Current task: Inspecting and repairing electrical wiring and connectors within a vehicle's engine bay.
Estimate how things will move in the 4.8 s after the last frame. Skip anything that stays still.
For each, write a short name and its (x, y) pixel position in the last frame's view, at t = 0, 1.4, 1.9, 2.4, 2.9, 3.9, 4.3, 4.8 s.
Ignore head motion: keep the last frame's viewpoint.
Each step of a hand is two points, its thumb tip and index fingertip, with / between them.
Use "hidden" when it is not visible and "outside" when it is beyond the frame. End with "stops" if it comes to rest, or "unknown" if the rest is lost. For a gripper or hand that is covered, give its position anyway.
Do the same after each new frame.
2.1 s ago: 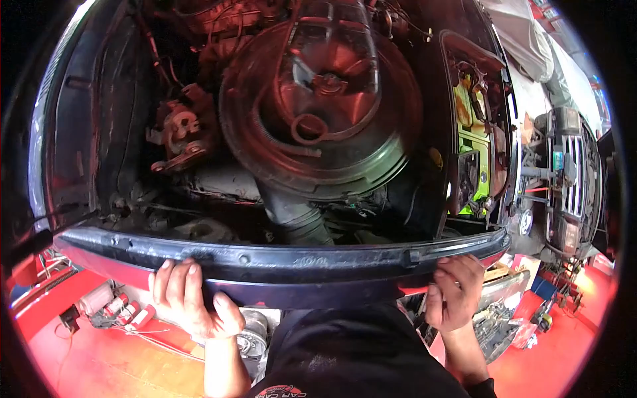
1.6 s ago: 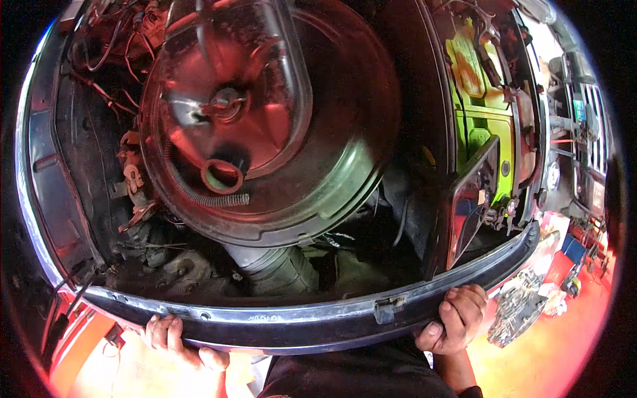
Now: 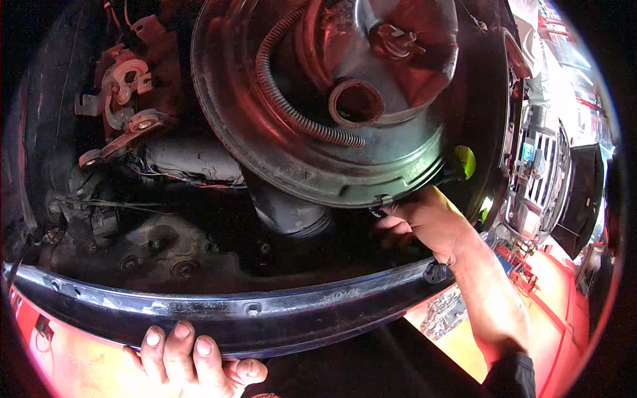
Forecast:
left hand: (238, 362)/(189, 331) (238, 348)/(197, 322) (235, 350)/(198, 322) (235, 349)/(202, 322) (222, 350)/(183, 323) (226, 369)/(162, 343) (218, 374)/(158, 340) (233, 372)/(150, 330)
right hand: (380, 203)/(377, 198) (399, 199)/(397, 191) (397, 202)/(395, 199) (411, 298)/(425, 272) (410, 301)/(421, 286) (462, 289)/(487, 275) (461, 298)/(471, 285) (456, 297)/(465, 281)

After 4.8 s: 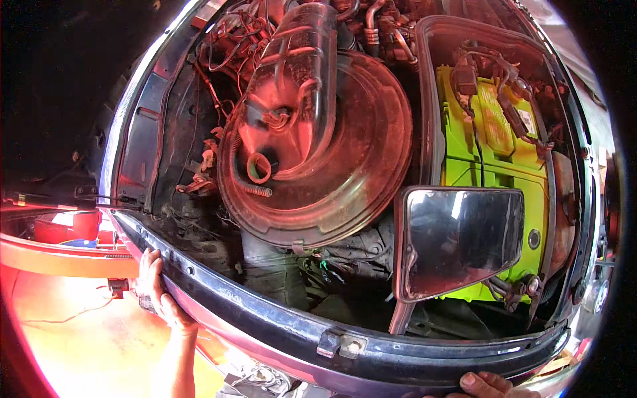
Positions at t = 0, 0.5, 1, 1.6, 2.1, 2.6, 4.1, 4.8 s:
left hand: (165, 299)/(156, 257) (172, 295)/(165, 260) (177, 290)/(163, 268) (314, 376)/(303, 368) (297, 389)/(298, 387) (282, 368)/(282, 363) (177, 297)/(178, 268) (178, 299)/(178, 267)
right hand: outside outside/(427, 394) (440, 383)/(442, 376) (462, 380)/(481, 361) (485, 361)/(513, 327) outside/(485, 383) outside/(479, 373) outside/(482, 380)

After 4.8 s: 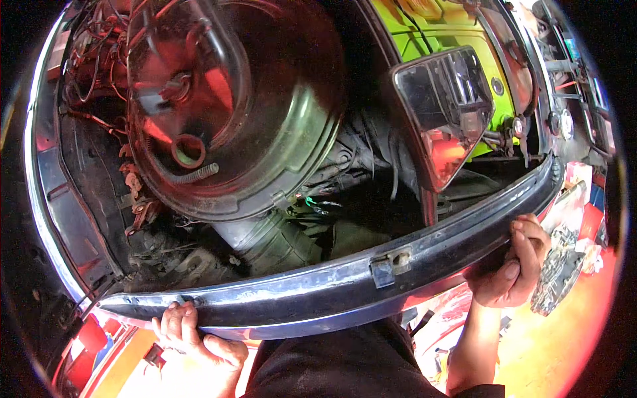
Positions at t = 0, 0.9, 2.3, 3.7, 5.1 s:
left hand: (211, 334)/(185, 306) (213, 331)/(189, 305) (216, 325)/(194, 311) (169, 255)/(137, 216) (140, 260)/(139, 246)
right hand: (510, 265)/(521, 230) (516, 262)/(519, 227) (238, 143)/(221, 136) (246, 268)/(251, 247) (128, 252)/(116, 222)

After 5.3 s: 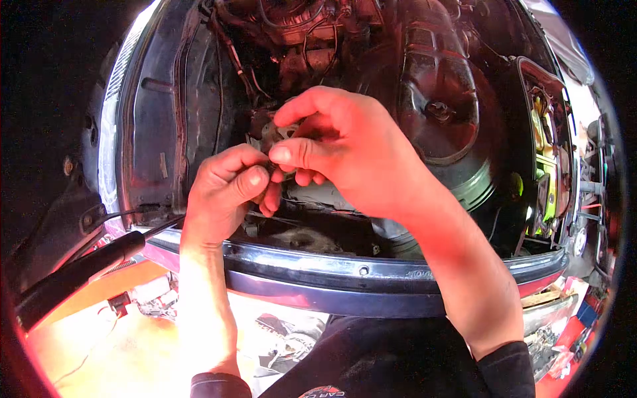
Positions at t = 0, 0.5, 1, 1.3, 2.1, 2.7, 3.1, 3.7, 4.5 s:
thin orange-pink wires with black wrapping: (314, 208) (314, 209) (315, 210) (315, 210) (313, 215) (305, 196) (321, 198) (297, 194) (300, 193)
black electrical tape: (272, 167) hidden hidden hidden hidden hidden hidden (290, 217) (312, 214)
left hand: (262, 174)/(276, 175) (324, 219)/(324, 208) (311, 216)/(317, 209) (305, 212)/(308, 209) (316, 219)/(317, 210) (310, 209)/(308, 211) (303, 200)/(301, 203) (290, 217)/(291, 214) (307, 222)/(311, 212)
right hand: (283, 146)/(283, 135) (355, 100)/(362, 98) (351, 117)/(361, 115) (348, 114)/(359, 116) (342, 122)/(345, 115) (339, 126)/(344, 122) (340, 127)/(353, 131) (336, 206)/(335, 211) (329, 215)/(332, 217)

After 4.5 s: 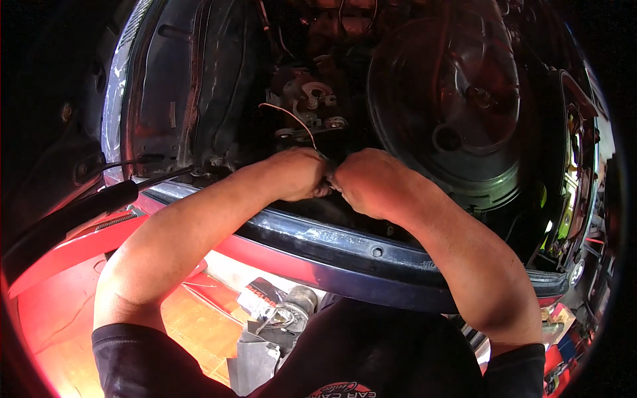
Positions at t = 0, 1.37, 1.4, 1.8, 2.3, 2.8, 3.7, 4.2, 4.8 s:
thin orange-pink wires with black wrapping: (320, 156) (325, 155) (324, 155) (328, 152) stops
black electrical tape: (328, 181) (325, 174) (326, 174) (330, 178) (332, 169) (302, 184) (333, 178) (320, 172) (324, 174)
left hand: (322, 189)/(328, 179) (318, 159)/(311, 165) (321, 165)/(314, 170) (330, 186)/(324, 181) (330, 177)/(327, 179) (298, 191)/(291, 184) (322, 184)/(322, 175) (320, 182)/(314, 181) (319, 190)/(313, 180)
right hand: (348, 185)/(350, 188) (355, 185)/(349, 185) (355, 185)/(349, 185) (358, 184)/(355, 186) (358, 188)/(354, 190) (353, 187)/(355, 191) (358, 191)/(354, 191) stops

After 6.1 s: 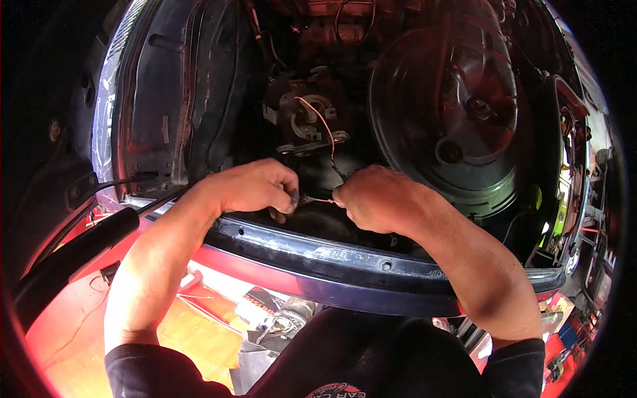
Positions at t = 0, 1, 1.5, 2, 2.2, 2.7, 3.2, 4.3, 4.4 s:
black electrical tape: (297, 199) (330, 200) (314, 197) (317, 195) (313, 198) (317, 194) hidden (310, 203) (283, 212)
left hand: (299, 207)/(293, 210) (325, 191)/(324, 194) (304, 197)/(295, 196) (317, 199)/(320, 179) (302, 203)/(315, 186) (303, 190)/(302, 184) (315, 194)/(308, 191) (300, 193)/(291, 194) (273, 190)/(261, 195)

